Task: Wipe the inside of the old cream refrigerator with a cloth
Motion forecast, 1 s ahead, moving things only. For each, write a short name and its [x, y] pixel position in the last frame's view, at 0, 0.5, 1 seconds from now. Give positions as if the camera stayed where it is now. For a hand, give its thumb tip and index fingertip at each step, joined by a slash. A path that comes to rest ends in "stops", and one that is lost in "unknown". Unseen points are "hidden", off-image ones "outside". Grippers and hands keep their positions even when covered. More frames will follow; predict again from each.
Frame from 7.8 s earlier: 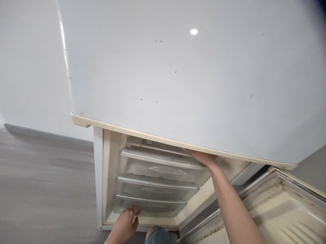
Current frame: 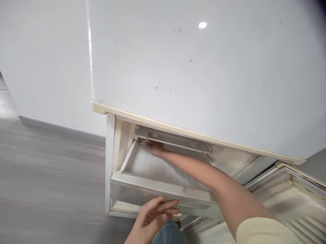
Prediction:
light grey cloth: [145, 144] [160, 145] [155, 145]
right hand: [149, 144]/[150, 140] [164, 144]/[164, 146] [158, 147]/[159, 144]

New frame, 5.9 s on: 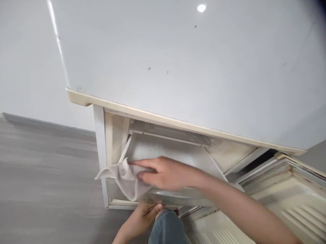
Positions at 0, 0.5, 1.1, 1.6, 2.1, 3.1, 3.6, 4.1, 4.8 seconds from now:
light grey cloth: [126, 179] [188, 182] [213, 192] [191, 170] [168, 148] [163, 154] [147, 155] [183, 163] [188, 164]
clear plastic freezer drawer: [171, 178] [171, 178] [168, 175] [169, 162] [169, 154] stops
left hand: [162, 205]/[166, 216] [161, 203]/[162, 213] [163, 198]/[167, 205] [160, 191]/[163, 196] [156, 191]/[160, 191] [153, 195]/[158, 196] [150, 196]/[155, 195] [156, 196]/[160, 194] [156, 196]/[159, 194]
right hand: [142, 175]/[130, 166] [205, 191]/[194, 174] [209, 208]/[217, 197] [185, 182]/[190, 175] [166, 159]/[167, 151] [155, 164]/[159, 154] [147, 167]/[143, 159] [176, 170]/[178, 162] [182, 169]/[186, 163]

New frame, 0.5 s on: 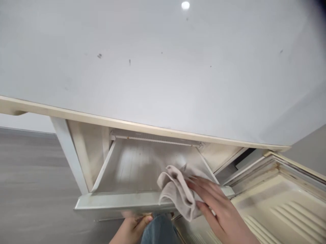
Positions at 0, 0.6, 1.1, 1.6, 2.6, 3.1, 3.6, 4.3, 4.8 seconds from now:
light grey cloth: [178, 191] [205, 197] [182, 174] [157, 153] [152, 159] [135, 161] [174, 166] [179, 167] [157, 176]
clear plastic freezer drawer: [154, 190] [157, 184] [158, 169] [158, 159] stops
left hand: [152, 214]/[154, 224] [154, 208]/[159, 214] [151, 200]/[154, 204] [146, 201]/[150, 200] [143, 206]/[149, 205] [140, 207]/[146, 205] [146, 206]/[151, 202] [146, 207]/[150, 203] [145, 232]/[148, 222]
right hand: [196, 199]/[184, 181] [201, 214]/[209, 204] [176, 188]/[180, 181] [155, 165]/[155, 158] [144, 171]/[148, 160] [135, 175]/[130, 167] [167, 175]/[168, 166] [173, 173]/[177, 166] [152, 183]/[153, 177]

